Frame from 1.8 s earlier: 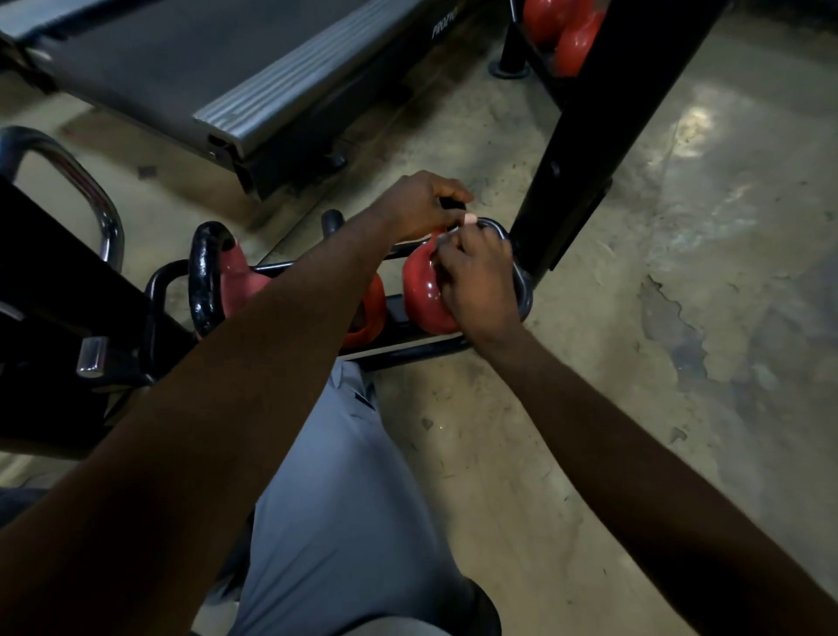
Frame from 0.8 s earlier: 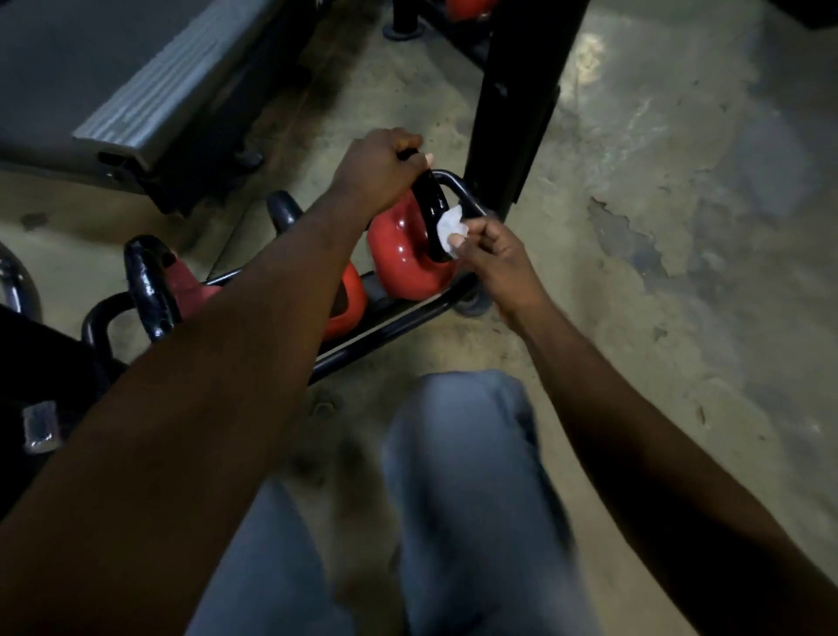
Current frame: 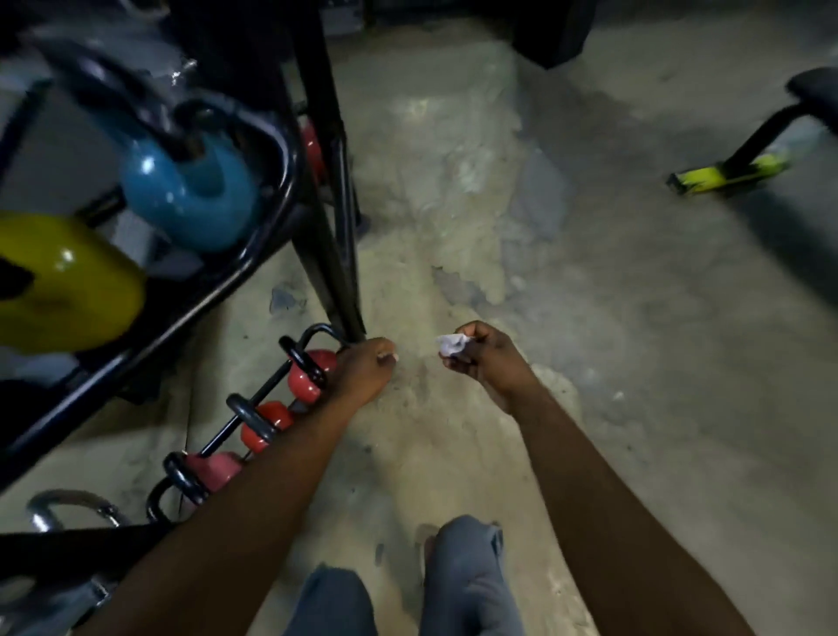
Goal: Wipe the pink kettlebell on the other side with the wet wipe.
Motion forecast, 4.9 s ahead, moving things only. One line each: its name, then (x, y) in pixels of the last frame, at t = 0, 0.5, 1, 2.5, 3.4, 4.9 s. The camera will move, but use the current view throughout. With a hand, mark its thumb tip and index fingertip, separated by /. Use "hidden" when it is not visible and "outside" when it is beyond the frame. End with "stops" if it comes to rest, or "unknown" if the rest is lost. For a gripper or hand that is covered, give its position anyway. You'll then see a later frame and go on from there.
white wet wipe: (453, 345) (603, 173) outside outside outside outside
left hand: (393, 356)/(395, 352) (504, 199)/(507, 200) (483, 52)/(485, 57) outside outside outside
right hand: (452, 345)/(459, 344) (598, 173)/(613, 183) outside outside outside outside

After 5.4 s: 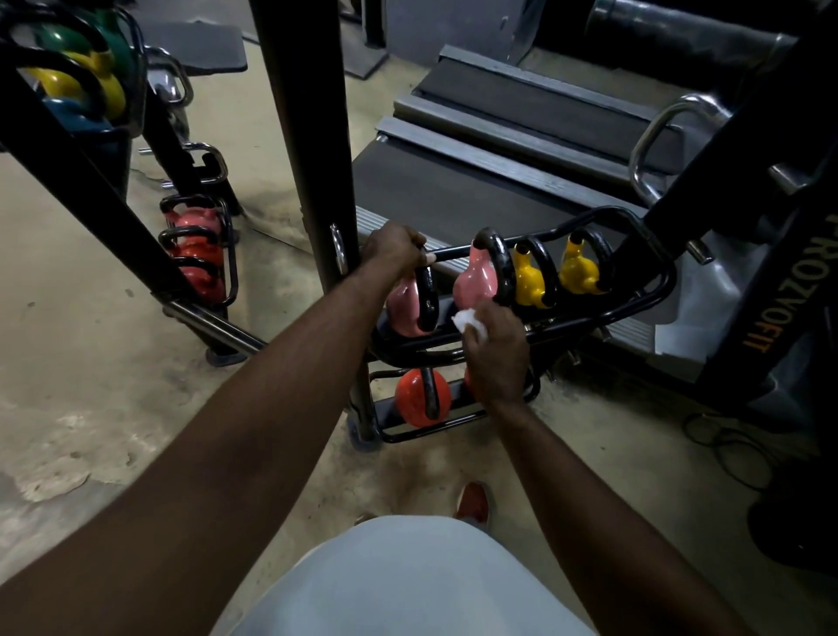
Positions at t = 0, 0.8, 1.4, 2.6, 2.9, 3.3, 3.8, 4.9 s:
white wet wipe: (467, 321) (426, 332) (439, 324) (424, 261) (423, 242) (414, 245) hidden (423, 255)
left hand: (434, 256)/(419, 241) (435, 258)/(420, 242) (430, 259)/(422, 242) (430, 351)/(431, 310) (430, 326)/(425, 290) (434, 325)/(427, 288) stops
right hand: (469, 328)/(471, 312) (425, 347)/(419, 332) (443, 323)/(438, 313) (434, 271)/(417, 261) (437, 253)/(419, 243) (424, 249)/(414, 253) (416, 246)/(402, 263) (431, 264)/(419, 256)

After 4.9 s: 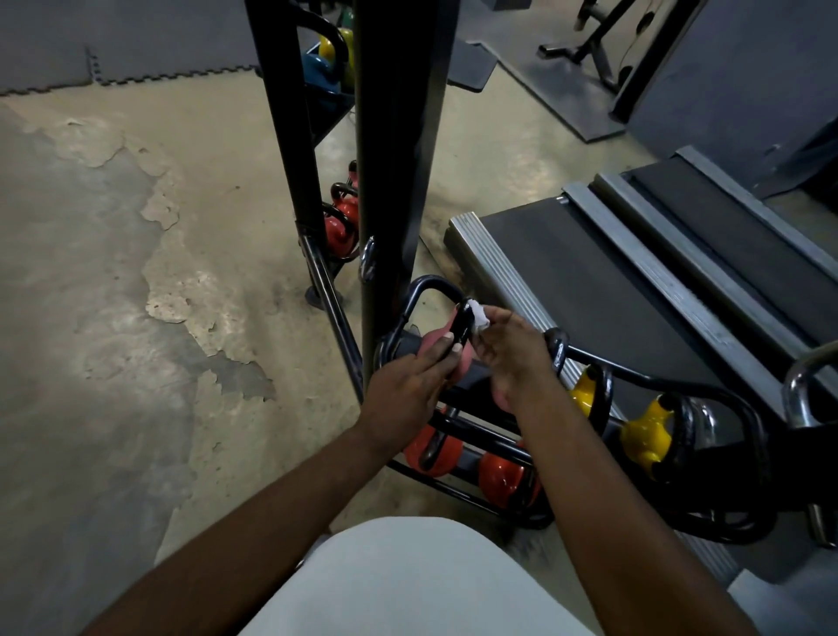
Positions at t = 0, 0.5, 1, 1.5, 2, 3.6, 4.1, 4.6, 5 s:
white wet wipe: (477, 315) (456, 311) (454, 318) (473, 316) (468, 340) (457, 361) (459, 362) (446, 379) (529, 397)
left hand: (442, 386)/(458, 349) (451, 387)/(461, 346) (446, 390)/(455, 344) (436, 379)/(449, 346) (445, 359)/(455, 342) (489, 317)/(482, 307) unknown
right hand: (478, 327)/(473, 314) (455, 322)/(472, 309) (457, 309)/(448, 320) (463, 338)/(467, 320) (456, 355)/(462, 340) (457, 371)/(456, 365) (459, 368)/(456, 362) (442, 392)/(437, 387) (530, 404)/(538, 379)

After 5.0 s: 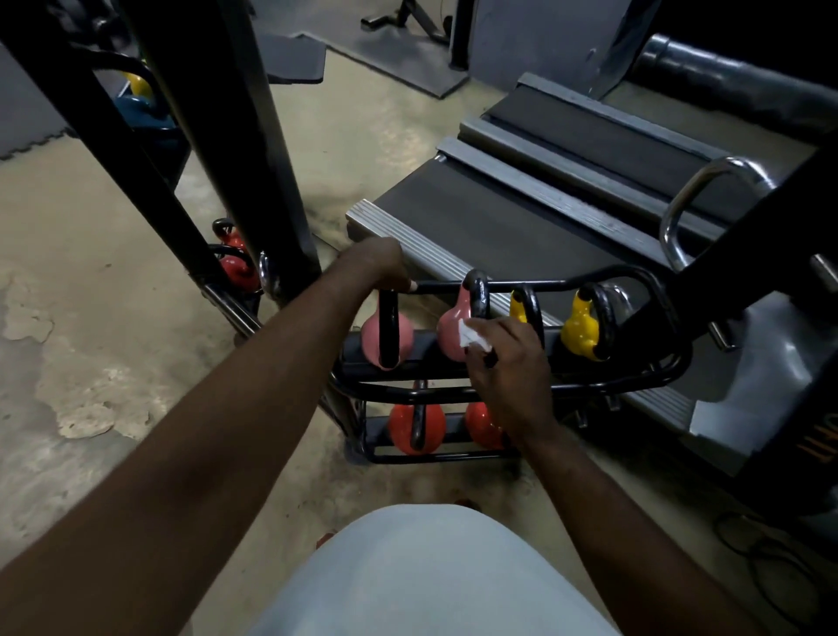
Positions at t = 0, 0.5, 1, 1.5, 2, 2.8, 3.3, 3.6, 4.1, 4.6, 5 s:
white wet wipe: (471, 337) (467, 340) (496, 341) (492, 321) (508, 285) (493, 283) (466, 277) (463, 285) (458, 300) (482, 286) (463, 283)
left hand: (415, 292)/(399, 276) (493, 297)/(484, 275) (493, 295)/(483, 271) (490, 289)/(480, 269) (483, 332)/(487, 305) (487, 377)/(496, 340) (482, 357)/(494, 312) (486, 356)/(496, 315) (491, 347)/(493, 311) (485, 346)/(486, 315) (484, 355)/(496, 314)
right hand: (474, 343)/(472, 319) (471, 350)/(465, 335) (498, 347)/(496, 337) (494, 321)/(491, 319) (511, 286)/(512, 278) (492, 282)/(486, 281) (474, 274)/(460, 279) (468, 278)/(459, 285) (475, 293)/(464, 293) (478, 283)/(476, 289) (463, 283)/(460, 284)

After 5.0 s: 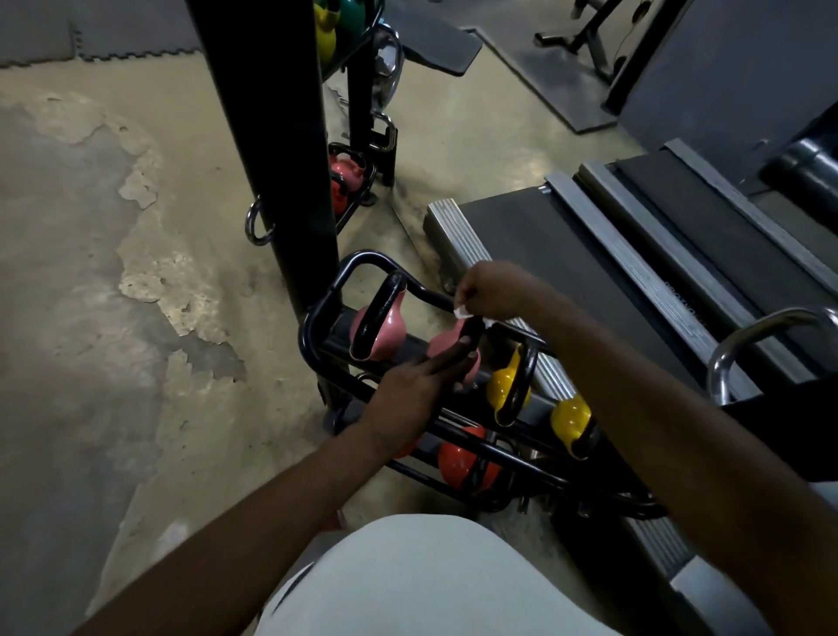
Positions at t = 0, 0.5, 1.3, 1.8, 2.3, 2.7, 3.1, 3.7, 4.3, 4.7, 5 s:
white wet wipe: (463, 312) (468, 319) (477, 330) (463, 317) (456, 331) (488, 330) (488, 326) (469, 341) (476, 350) (481, 356) (480, 365)
left hand: (448, 391)/(476, 357) (455, 393)/(471, 354) (454, 387)/(474, 356) (428, 419)/(470, 386) (438, 417)/(472, 378) (436, 410)/(473, 380) (465, 289)/(478, 272) (484, 313)/(489, 308) (491, 317)/(487, 308) (491, 318)/(494, 312) (493, 320)/(495, 311)
right hand: (463, 312)/(461, 312) (463, 308)/(473, 305) (477, 341)/(460, 328) (466, 311)/(464, 314) (453, 332)/(452, 331) (485, 325)/(477, 330) (502, 327)/(499, 318) (467, 348)/(465, 337) (455, 345)/(460, 346) (481, 350)/(472, 342) (478, 361)/(463, 357)

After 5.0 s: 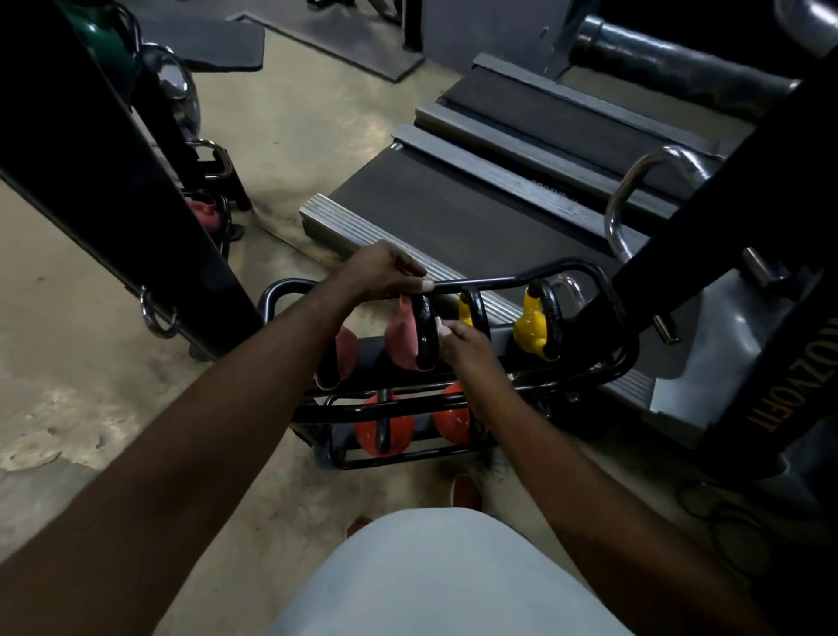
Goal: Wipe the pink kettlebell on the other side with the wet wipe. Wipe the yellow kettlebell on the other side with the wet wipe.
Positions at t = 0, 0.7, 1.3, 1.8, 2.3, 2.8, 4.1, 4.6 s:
white wet wipe: (443, 329) (435, 354) (478, 347) (496, 358) (487, 339) (497, 339) (483, 288) (471, 292)
left hand: (431, 285)/(428, 275) (427, 292)/(423, 278) (484, 309)/(470, 298) (481, 309)/(469, 298) (477, 309)/(469, 295) (470, 307)/(463, 294) (482, 370)/(483, 325) (497, 365)/(504, 322)
right hand: (439, 327)/(424, 331) (434, 365)/(433, 355) (472, 362)/(465, 359) (501, 369)/(498, 363) (489, 354)/(482, 342) (499, 345)/(500, 338) (491, 303)/(475, 297) (480, 282)/(466, 295)

